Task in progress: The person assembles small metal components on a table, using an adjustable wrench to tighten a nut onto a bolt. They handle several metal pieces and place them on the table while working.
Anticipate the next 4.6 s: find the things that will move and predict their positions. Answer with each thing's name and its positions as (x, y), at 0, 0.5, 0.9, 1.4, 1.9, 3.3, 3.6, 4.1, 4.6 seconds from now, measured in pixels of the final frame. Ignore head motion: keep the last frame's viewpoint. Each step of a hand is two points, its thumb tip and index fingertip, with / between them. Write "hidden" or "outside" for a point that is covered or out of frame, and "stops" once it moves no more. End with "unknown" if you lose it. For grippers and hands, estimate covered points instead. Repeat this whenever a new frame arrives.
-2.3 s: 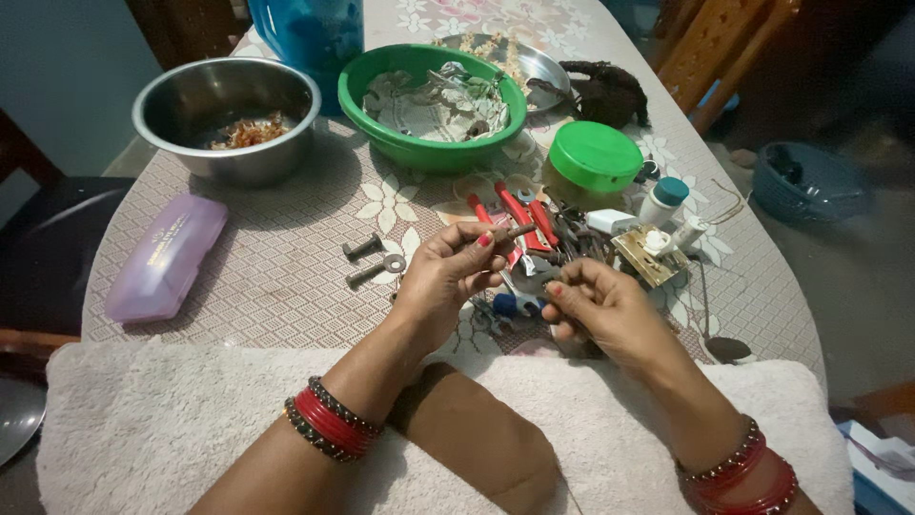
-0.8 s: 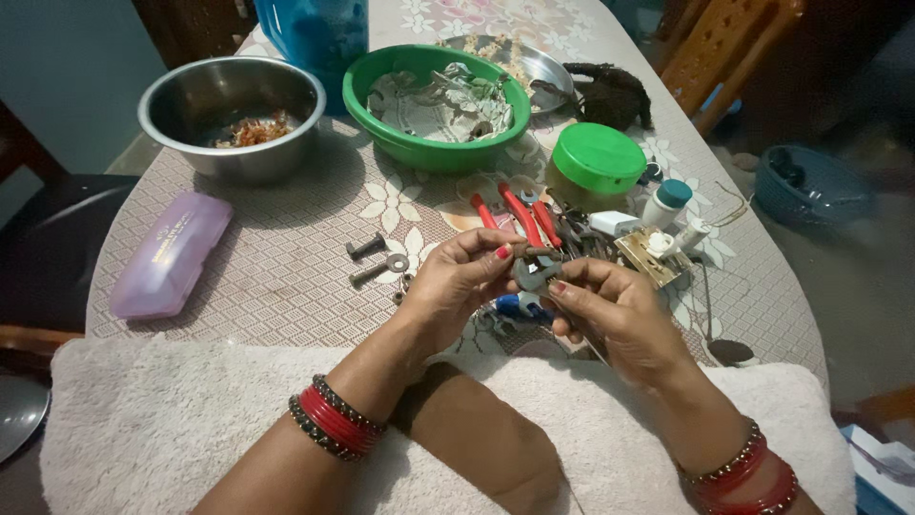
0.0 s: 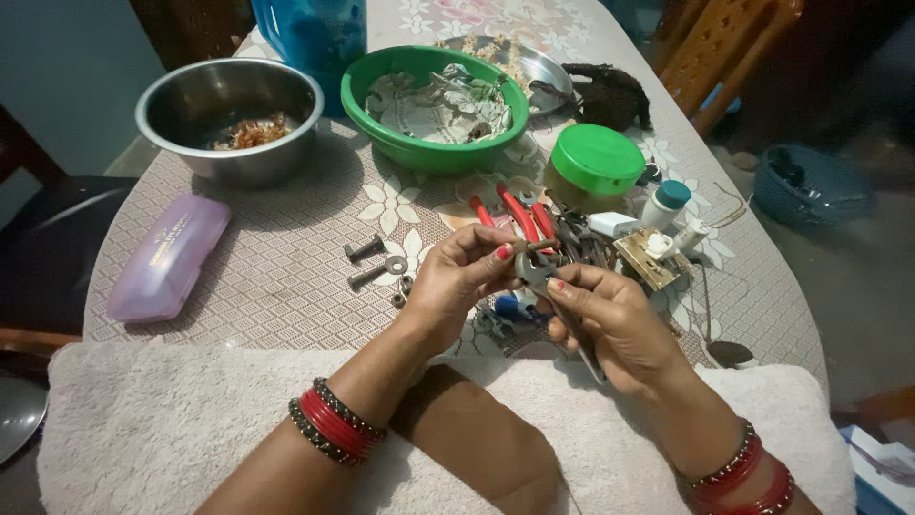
rusty bolt with nut: (532, 248) (536, 245) (539, 241) (533, 247) (533, 247) (536, 255) (541, 260) stops
left hand: (506, 249)/(514, 243) (509, 249)/(519, 239) (518, 261)/(524, 233) (516, 266)/(514, 245) (507, 267)/(513, 240) (519, 270)/(522, 251) stops
right hand: (558, 284)/(548, 285) (547, 293)/(543, 281) (548, 292)/(545, 280) (543, 296)/(541, 287) (546, 294)/(542, 281) (569, 282)/(559, 297) (567, 285)/(563, 291) (567, 288)/(562, 297) (563, 294)/(549, 303)

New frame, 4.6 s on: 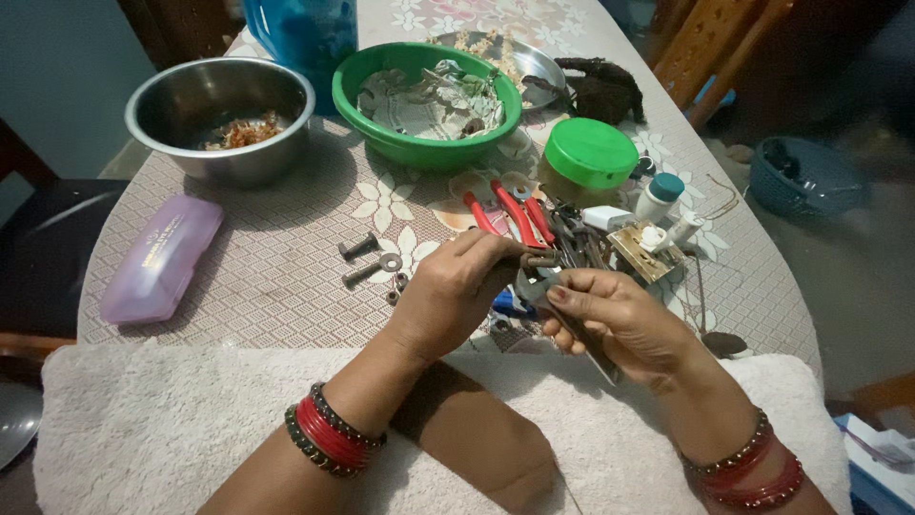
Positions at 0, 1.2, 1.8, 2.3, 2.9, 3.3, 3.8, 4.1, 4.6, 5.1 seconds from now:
adjustable metal wrench: (566, 316) (566, 315) (565, 316) (566, 311) (563, 308) (558, 303) stops
left hand: (515, 271)/(519, 251) (518, 273)/(519, 255) (513, 272)/(519, 251) (515, 274)/(517, 251) (513, 274)/(526, 251) (500, 241)/(518, 268) (512, 260)/(523, 252) (511, 256)/(526, 239) (509, 256)/(523, 238) (514, 272)/(525, 241)
right hand: (558, 290)/(545, 300) (560, 284)/(553, 303) (562, 290)/(545, 298) (564, 284)/(554, 305) (563, 285)/(555, 303) (556, 288)/(555, 307) (553, 287)/(560, 313) (555, 286)/(560, 308) (554, 290)/(554, 306) (552, 289)/(561, 310)

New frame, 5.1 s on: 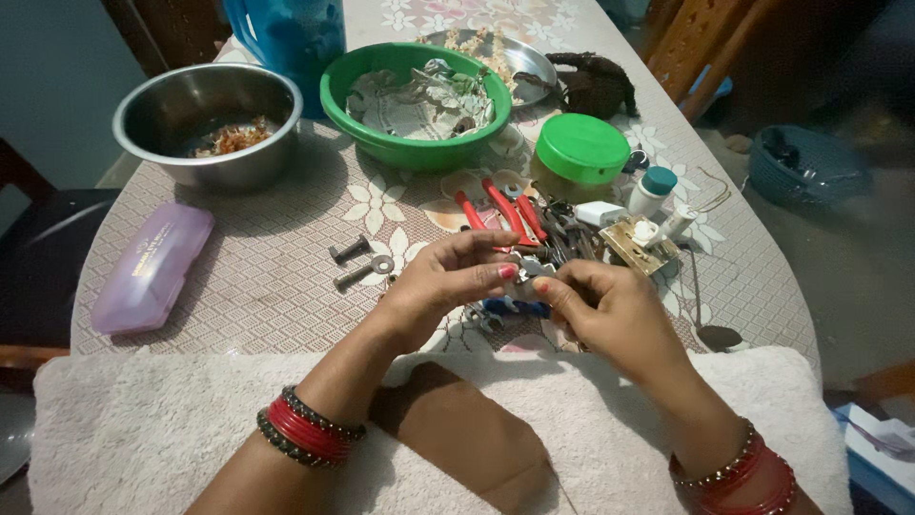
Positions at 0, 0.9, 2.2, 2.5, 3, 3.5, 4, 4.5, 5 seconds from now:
rusty bolt with nut: (512, 263) (510, 275) (509, 272) (510, 277) (511, 289) stops
left hand: (501, 272)/(513, 240) (508, 292)/(516, 253) (504, 291)/(511, 253) (502, 284)/(515, 261) (504, 275)/(514, 280) stops
right hand: (540, 287)/(551, 308) (537, 294)/(546, 293) (542, 295)/(549, 265) (541, 297)/(551, 278) (532, 298)/(546, 294) (534, 299)/(542, 300) (544, 299)/(544, 308) (545, 294)/(546, 310) (543, 295)/(541, 305)

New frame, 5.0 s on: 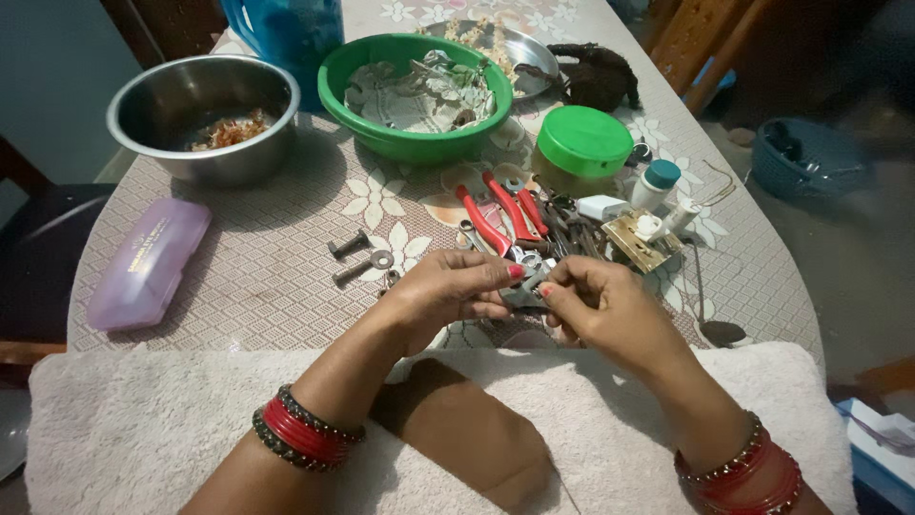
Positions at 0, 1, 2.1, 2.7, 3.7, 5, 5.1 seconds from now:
adjustable metal wrench: (552, 305) (552, 304) (552, 309) (558, 302) (545, 280) stops
rusty bolt with nut: (513, 282) (514, 282) (516, 283) (511, 278) (498, 259) stops
left hand: (509, 269)/(518, 279) (506, 268)/(517, 278) (513, 271)/(516, 285) (507, 264)/(513, 276) (489, 242)/(504, 253) (494, 242)/(501, 242) (494, 240)/(503, 245)
right hand: (544, 289)/(542, 300) (546, 288)/(546, 288) (542, 300)/(544, 279) (545, 317)/(548, 281) (541, 305)/(527, 265) (536, 301)/(530, 267) (538, 299)/(534, 262)

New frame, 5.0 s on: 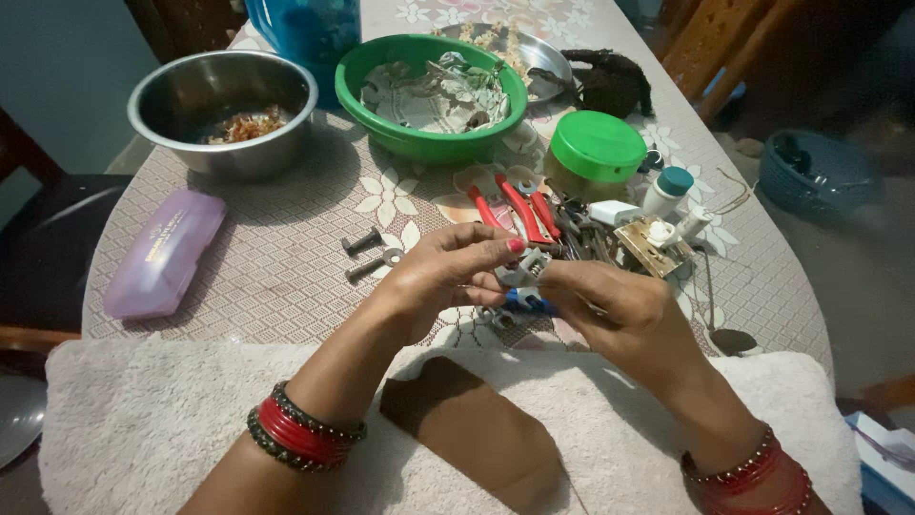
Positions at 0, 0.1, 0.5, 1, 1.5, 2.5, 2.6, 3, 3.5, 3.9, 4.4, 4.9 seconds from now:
adjustable metal wrench: (556, 280) (562, 282) (562, 282) (557, 282) (557, 282) (559, 307) stops
left hand: (509, 244)/(514, 244) (509, 242)/(516, 247) (507, 241)/(515, 265) (509, 239)/(515, 263) (508, 242)/(519, 266) (534, 266)/(538, 263) (532, 266)/(535, 260) (532, 269)/(536, 281) (526, 264)/(532, 274) (528, 266)/(535, 271) (528, 265)/(533, 273) (530, 266)/(536, 278)
right hand: (549, 303)/(543, 270) (550, 302)/(547, 265) (550, 304)/(546, 266) (548, 305)/(537, 266) (542, 293)/(551, 246) (554, 295)/(559, 330) (551, 293)/(557, 328) (544, 293)/(546, 326) (551, 299)/(552, 324) (553, 297)/(541, 316) (554, 292)/(547, 321) (550, 297)/(552, 308)

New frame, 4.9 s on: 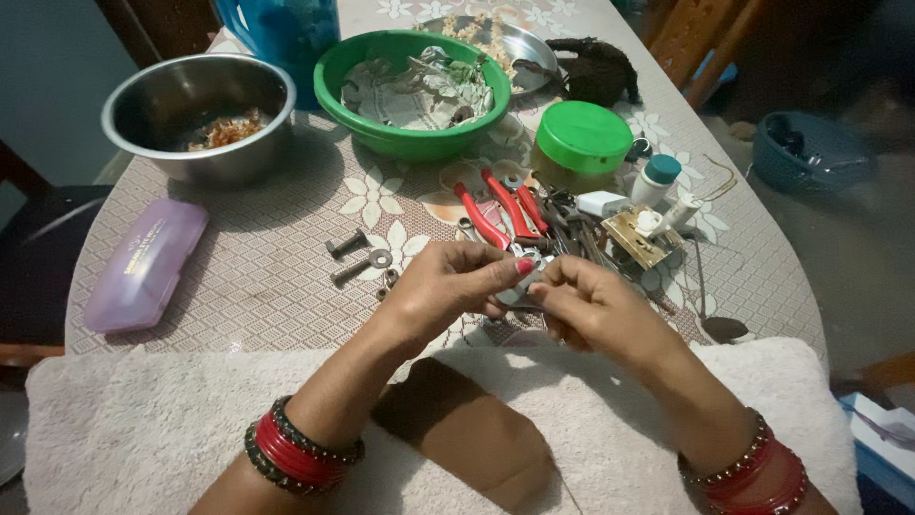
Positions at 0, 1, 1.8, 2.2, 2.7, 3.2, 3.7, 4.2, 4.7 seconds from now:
adjustable metal wrench: (546, 305) (549, 303) (561, 298) (562, 297) (560, 293) (745, 306) (705, 305) (558, 298) (550, 300)
rusty bolt with nut: hidden (509, 271) (527, 250) (522, 247) (523, 245) (525, 248) (527, 250) (529, 252) (518, 249)
left hand: (515, 263)/(523, 275) (500, 255)/(511, 264) (509, 273)/(520, 247) (507, 271)/(510, 244) (507, 269)/(511, 240) (683, 262)/(697, 234) (649, 279)/(656, 253) (514, 276)/(505, 260) (498, 278)/(500, 253)
right hand: (538, 292)/(541, 304) (542, 293)/(539, 291) (554, 273)/(544, 271) (554, 270)/(543, 284) (555, 269)/(542, 277) (748, 280)/(735, 290) (706, 286)/(690, 290) (557, 274)/(548, 280) (546, 278)/(532, 283)

